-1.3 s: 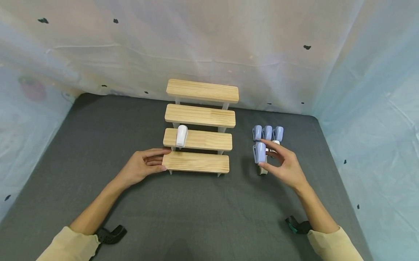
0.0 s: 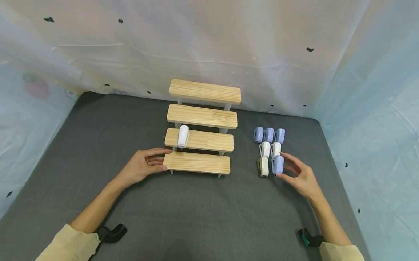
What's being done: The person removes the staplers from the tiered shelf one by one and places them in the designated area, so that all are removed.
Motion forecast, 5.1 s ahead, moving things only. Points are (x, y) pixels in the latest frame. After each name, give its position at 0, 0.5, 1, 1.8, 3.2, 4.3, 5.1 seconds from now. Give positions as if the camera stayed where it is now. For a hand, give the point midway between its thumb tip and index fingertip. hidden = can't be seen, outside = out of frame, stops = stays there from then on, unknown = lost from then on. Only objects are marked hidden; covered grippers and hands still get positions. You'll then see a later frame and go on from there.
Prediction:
right hand: (277, 165) (272, 167) (273, 167) (281, 161) (234, 146) (188, 138) (177, 136)

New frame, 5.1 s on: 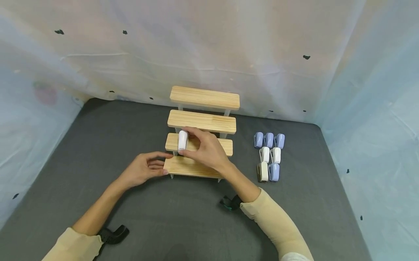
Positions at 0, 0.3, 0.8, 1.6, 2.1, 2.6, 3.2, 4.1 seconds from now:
small white stapler: (183, 141) (184, 141) (195, 143) (229, 147) (252, 154) (262, 159) (275, 163) (288, 170)
right hand: (177, 140) (180, 140) (191, 142) (227, 147) (251, 155) (262, 160) (274, 164) (287, 170)

